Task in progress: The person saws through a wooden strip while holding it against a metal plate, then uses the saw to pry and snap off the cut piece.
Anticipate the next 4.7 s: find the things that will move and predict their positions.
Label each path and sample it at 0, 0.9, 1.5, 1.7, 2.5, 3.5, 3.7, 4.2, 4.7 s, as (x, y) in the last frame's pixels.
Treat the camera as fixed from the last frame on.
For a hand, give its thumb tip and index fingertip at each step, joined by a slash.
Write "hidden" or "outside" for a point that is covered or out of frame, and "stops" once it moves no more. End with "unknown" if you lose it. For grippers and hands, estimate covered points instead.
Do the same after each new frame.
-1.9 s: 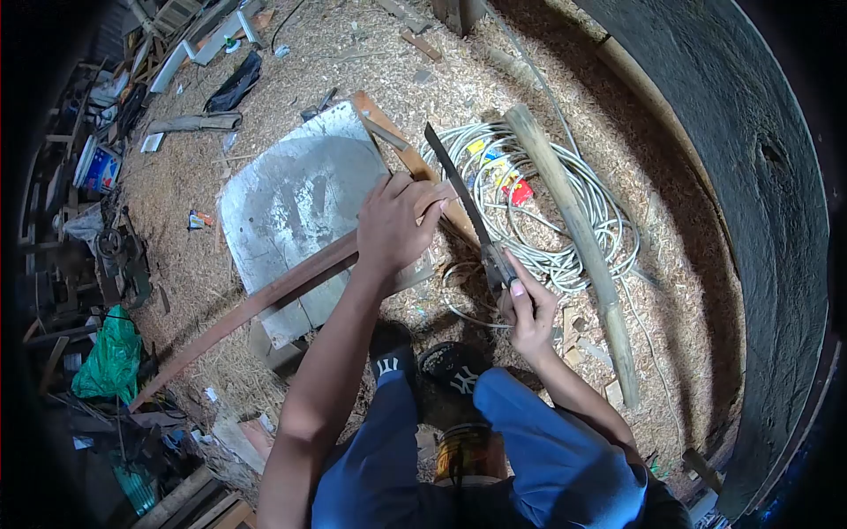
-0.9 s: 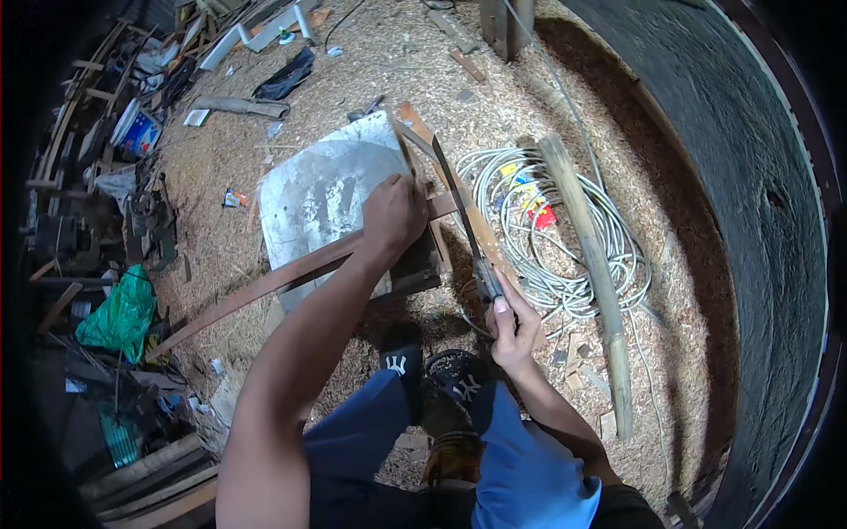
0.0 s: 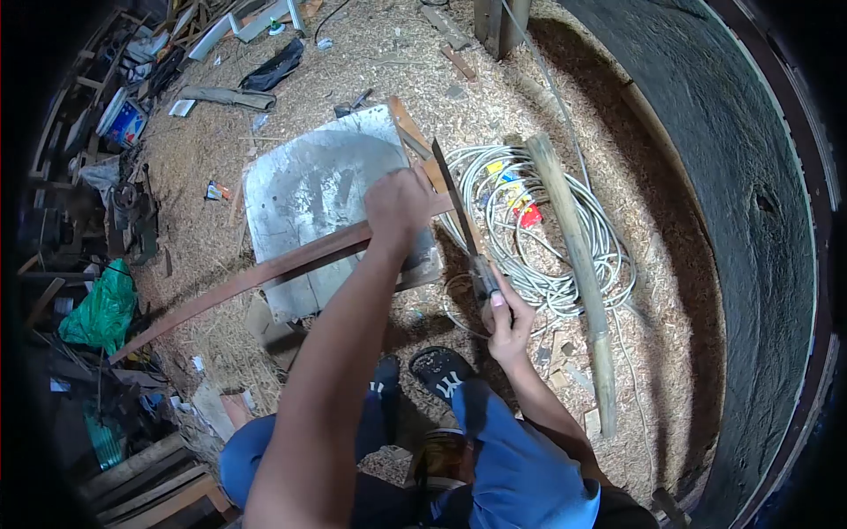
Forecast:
hand saw: (467, 234) (473, 255) (470, 234) (480, 270) (480, 271) (480, 268) (471, 231) (476, 249) (479, 268)
right hand: (495, 292)/(493, 263) (513, 312)/(502, 283) (517, 291)/(496, 261) (529, 337)/(505, 302) (525, 332)/(507, 301) (525, 327)/(507, 296) (520, 282)/(497, 255) (519, 312)/(502, 323) (505, 324)/(502, 341)

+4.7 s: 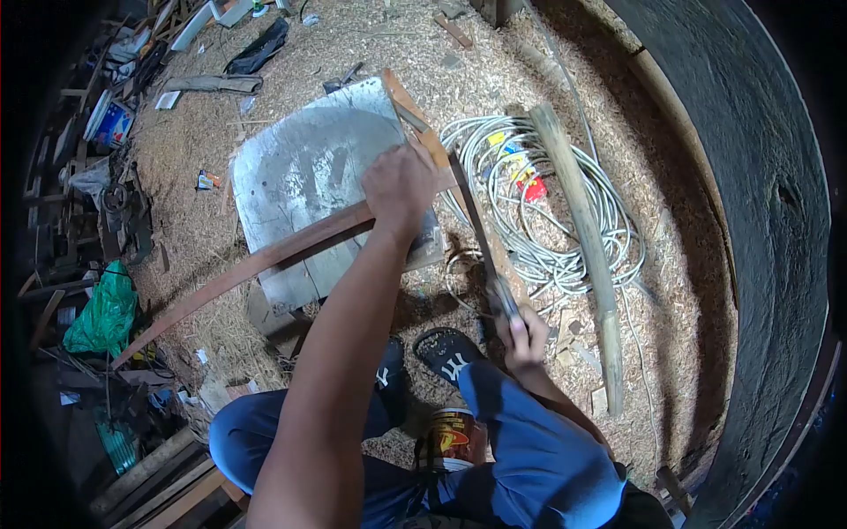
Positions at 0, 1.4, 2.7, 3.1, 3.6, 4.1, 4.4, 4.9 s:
right hand: (513, 307)/(510, 324) (533, 318)/(512, 329) (527, 319)/(509, 325) (519, 317)/(503, 324) (526, 318)/(512, 334) (529, 312)/(516, 329) (523, 311)/(514, 333) (524, 319)/(515, 337)

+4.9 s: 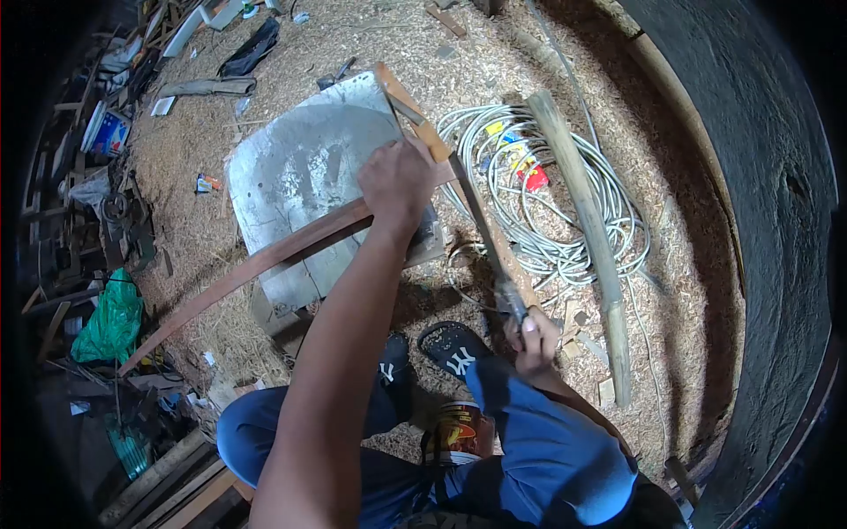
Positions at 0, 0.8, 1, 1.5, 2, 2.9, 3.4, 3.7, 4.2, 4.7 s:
hand saw: (491, 250) (478, 220) (484, 234) (476, 212) (471, 198) (473, 202) (475, 205) (485, 237) (480, 215) (474, 204)
right hand: (527, 313)/(519, 332) (518, 285)/(510, 310) (528, 295)/(520, 321) (519, 265)/(513, 293) (514, 256)/(508, 286) (517, 259)/(509, 287) (514, 262)/(509, 286) (529, 296)/(520, 320) (521, 277)/(514, 302) (515, 261)/(508, 287)

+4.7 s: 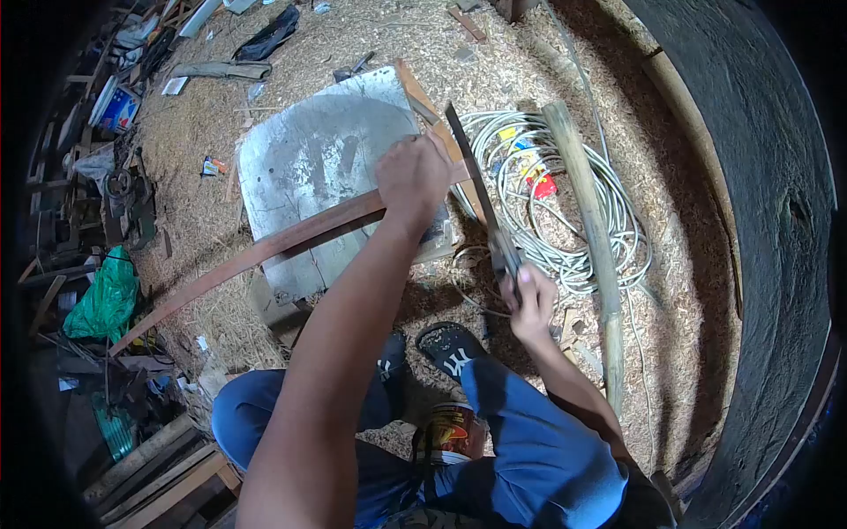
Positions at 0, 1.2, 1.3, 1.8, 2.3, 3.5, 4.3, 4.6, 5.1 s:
hand saw: (486, 206) (499, 248) (491, 228) (486, 203) (478, 183) (500, 249) (487, 213) (488, 213) (492, 244)
right hand: (523, 265)/(514, 290) (534, 318)/(522, 340) (526, 295)/(517, 319) (521, 258)/(511, 287) (513, 240)/(506, 269) (532, 312)/(521, 333) (519, 276)/(511, 301) (521, 273)/(511, 297) (522, 314)/(514, 332)

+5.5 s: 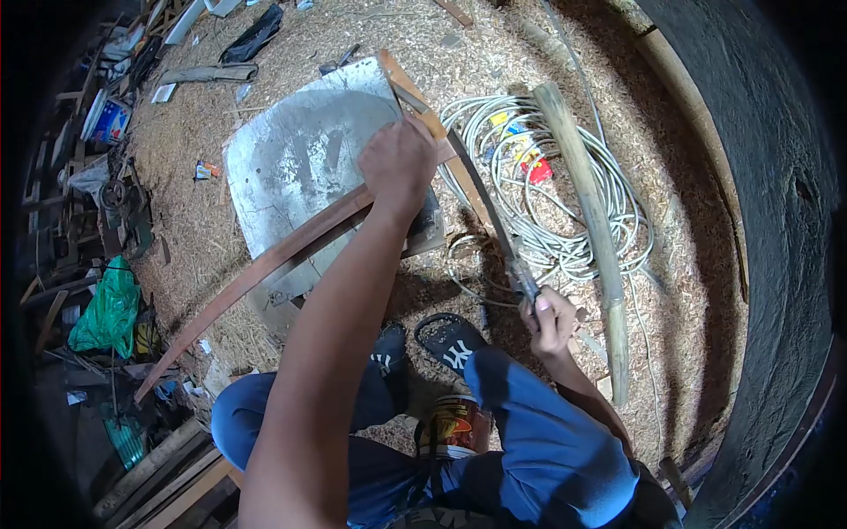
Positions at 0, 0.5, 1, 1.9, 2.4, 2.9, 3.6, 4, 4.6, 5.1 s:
hand saw: (499, 229) (508, 233) (512, 233) (482, 201) (484, 215) (485, 219) (485, 218) (478, 196) (491, 236) (488, 232)
right hand: (540, 294)/(533, 315) (540, 300)/(542, 315) (556, 301)/(553, 320) (520, 272)/(511, 289) (517, 288)/(513, 305) (522, 288)/(514, 309) (529, 293)/(505, 299) (534, 270)/(501, 277) (542, 311)/(514, 321) (527, 301)/(515, 316)

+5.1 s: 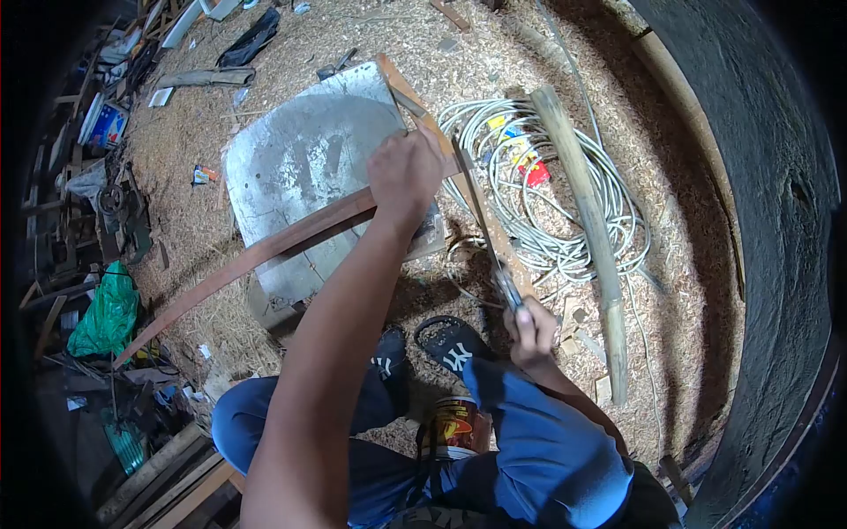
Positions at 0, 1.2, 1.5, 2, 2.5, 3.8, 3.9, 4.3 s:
hand saw: (487, 235) (491, 239) (479, 204) (481, 208) (485, 231) (480, 207) (490, 237) (481, 215)
right hand: (526, 303)/(515, 318) (523, 303)/(513, 324) (513, 264)/(506, 288) (515, 273)/(508, 298) (519, 299)/(513, 320) (517, 268)/(507, 294) (526, 299)/(516, 321) (513, 281)/(508, 304)

